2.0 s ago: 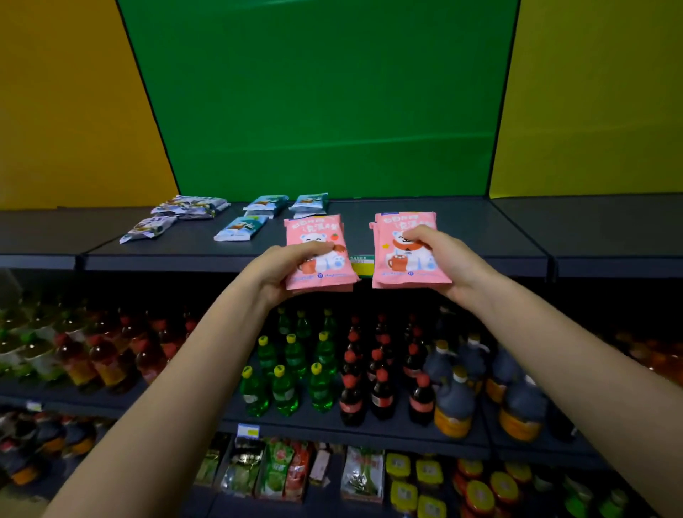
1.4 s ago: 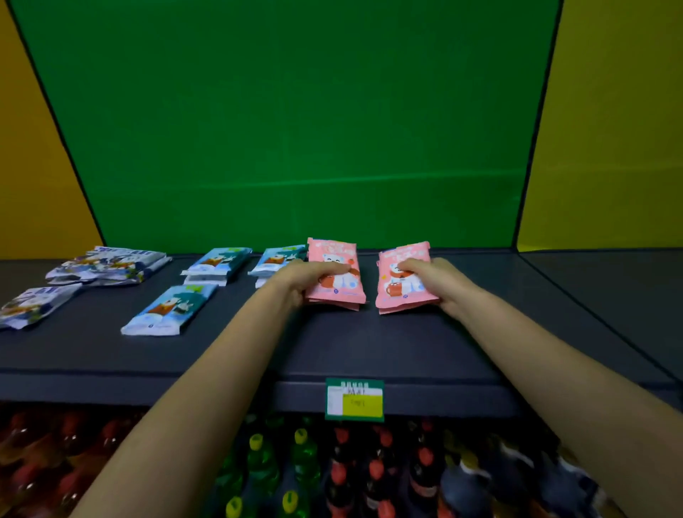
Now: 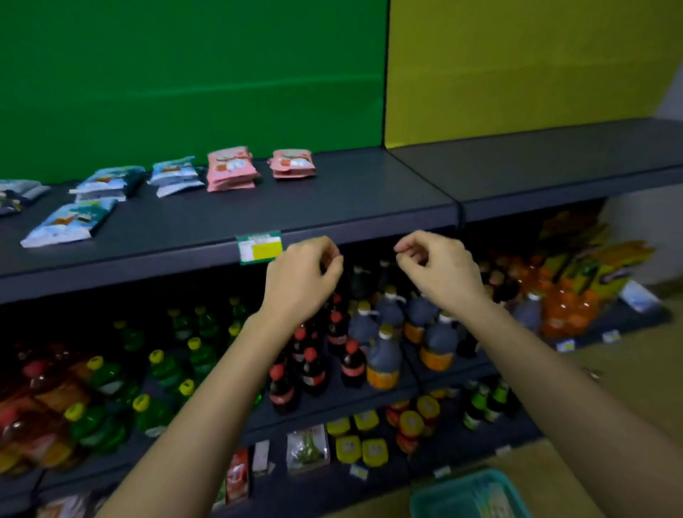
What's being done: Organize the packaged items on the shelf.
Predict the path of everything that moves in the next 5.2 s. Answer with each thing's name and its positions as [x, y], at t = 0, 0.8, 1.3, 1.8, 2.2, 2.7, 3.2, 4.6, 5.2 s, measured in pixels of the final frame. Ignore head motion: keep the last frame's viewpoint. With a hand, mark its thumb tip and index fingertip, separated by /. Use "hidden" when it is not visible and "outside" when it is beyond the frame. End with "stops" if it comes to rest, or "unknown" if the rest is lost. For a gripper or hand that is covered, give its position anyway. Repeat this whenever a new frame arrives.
stack of green bear packets: hidden [486, 509] [486, 509] [486, 509] [486, 509] [495, 505] [492, 494] [369, 276] [345, 142]
stack of green bear packets: hidden [538, 498] [538, 498] [509, 508] [510, 509] [532, 505] [534, 491] [618, 254] [442, 129]
left hand: [341, 253]/[338, 255] [499, 454]/[490, 457] [484, 486]/[479, 490] outside outside [506, 508]/[487, 512] [503, 498]/[486, 485] [392, 274]/[400, 280] [360, 140]/[357, 143]
right hand: [400, 254]/[396, 250] [614, 459]/[601, 451] [528, 496]/[529, 499] [491, 511]/[500, 508] [496, 511]/[503, 501] [522, 510]/[525, 501] [520, 496]/[518, 485] [482, 261]/[470, 244] [415, 132]/[413, 145]

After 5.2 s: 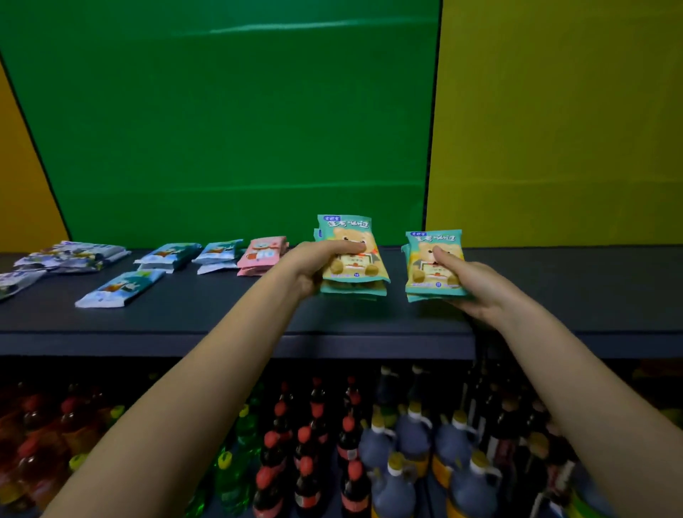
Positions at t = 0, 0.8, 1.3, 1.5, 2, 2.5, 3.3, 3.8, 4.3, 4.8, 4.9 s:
stack of green bear packets: [351, 254] [372, 253] [364, 254] stops
stack of green bear packets: [434, 264] [408, 255] stops
left hand: [364, 255]/[362, 257] [380, 242]/[373, 248] [352, 218]/[351, 219] [283, 218]/[283, 221] [20, 262]/[19, 272] [8, 254]/[7, 251] [56, 248]/[69, 245] [50, 245]/[62, 232] [78, 254]/[91, 255] [64, 241]/[85, 231] [27, 233]/[45, 224]
right hand: [428, 251]/[425, 264] [405, 244]/[416, 254] [376, 220]/[374, 222] [309, 220]/[305, 226] [139, 260]/[134, 265] [87, 249]/[93, 256] [55, 245]/[73, 254] [63, 235]/[83, 232] [92, 256]/[113, 263] [103, 240]/[121, 240] [79, 238]/[97, 231]

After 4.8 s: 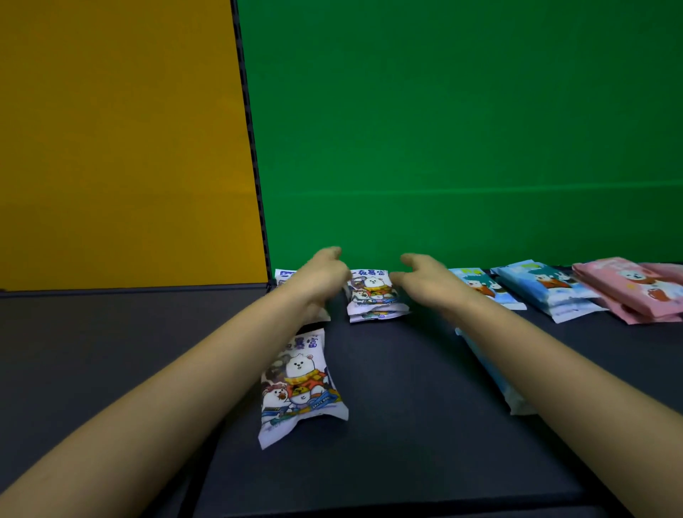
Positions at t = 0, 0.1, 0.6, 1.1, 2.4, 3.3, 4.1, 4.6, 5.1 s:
white cartoon packet: [299, 387] [299, 387] [294, 380] [291, 364] stops
stack of blue bear packets: [486, 288] [486, 288] [486, 288] [486, 288] [466, 289] stops
stack of blue bear packets: [549, 289] [549, 289] [549, 289] [549, 289] [549, 289] [549, 289] [535, 287] stops
left hand: [346, 280]/[346, 259] [322, 273]/[331, 254] [284, 391]/[281, 336] [319, 300]/[346, 298] [461, 293]/[459, 279] [497, 324]/[493, 276] [520, 287]/[502, 282] [515, 285]/[495, 275] [628, 290]/[648, 289]
right hand: [392, 273]/[395, 270] [391, 276]/[388, 260] [293, 396]/[302, 338] [410, 323]/[391, 310] [476, 276]/[462, 275] [565, 297]/[540, 272] [553, 284]/[533, 279] [556, 281]/[536, 275] [645, 277]/[624, 281]

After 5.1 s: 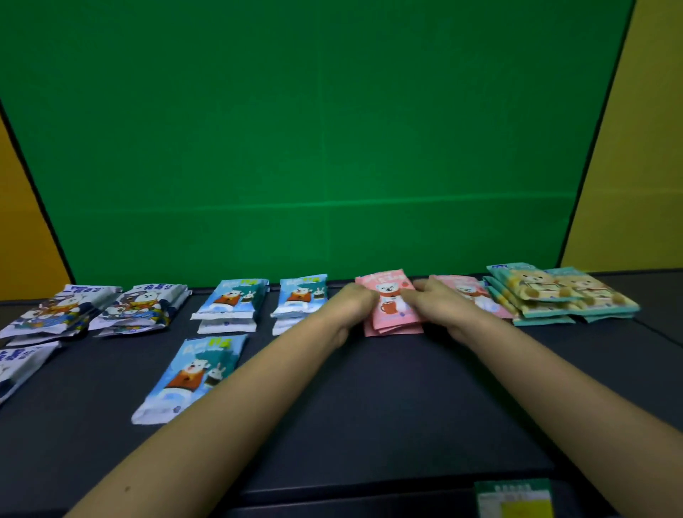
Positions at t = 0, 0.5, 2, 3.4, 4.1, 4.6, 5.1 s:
stack of pink polar bear packets: [390, 302] [396, 322] [390, 306] [390, 304] [384, 298] [373, 299] [373, 299]
pink polar bear packet: hidden [396, 280] [423, 391] stops
left hand: [374, 302]/[389, 301] [383, 291]/[386, 265] [377, 308]/[375, 288] [369, 307]/[381, 290] [363, 295]/[371, 284] [441, 286]/[437, 273] [451, 311]/[456, 298]
right hand: [397, 289]/[396, 293] [403, 281]/[396, 266] [404, 301]/[400, 290] [413, 296]/[411, 279] [397, 288]/[400, 272] [481, 279]/[471, 267] [461, 301]/[455, 288]

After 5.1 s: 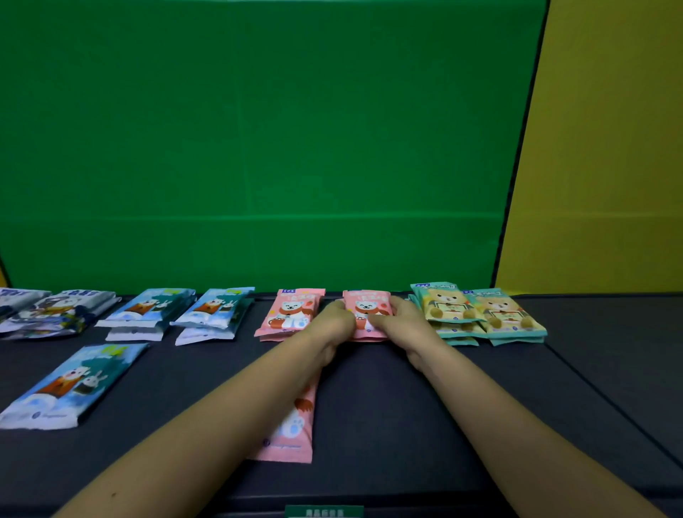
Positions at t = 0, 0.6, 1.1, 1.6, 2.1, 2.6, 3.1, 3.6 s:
stack of green bear packets: [447, 310] [447, 310] [447, 310] [447, 310] [447, 310] [462, 314] [529, 320] [529, 320]
green bear packet: hidden hidden [440, 299] [474, 351] [476, 401] stops
left hand: [355, 328]/[367, 315] [374, 297]/[378, 275] [438, 303]/[431, 291] [474, 359]/[458, 320] [461, 323]/[434, 301] [422, 317]/[418, 303] [465, 287]/[463, 260] [494, 304]/[496, 304]
right hand: [368, 319]/[368, 305] [400, 284]/[398, 261] [448, 293]/[453, 287] [494, 354]/[485, 314] [488, 312]/[478, 288] [446, 316]/[450, 320] [519, 288]/[517, 278] [516, 308]/[503, 297]

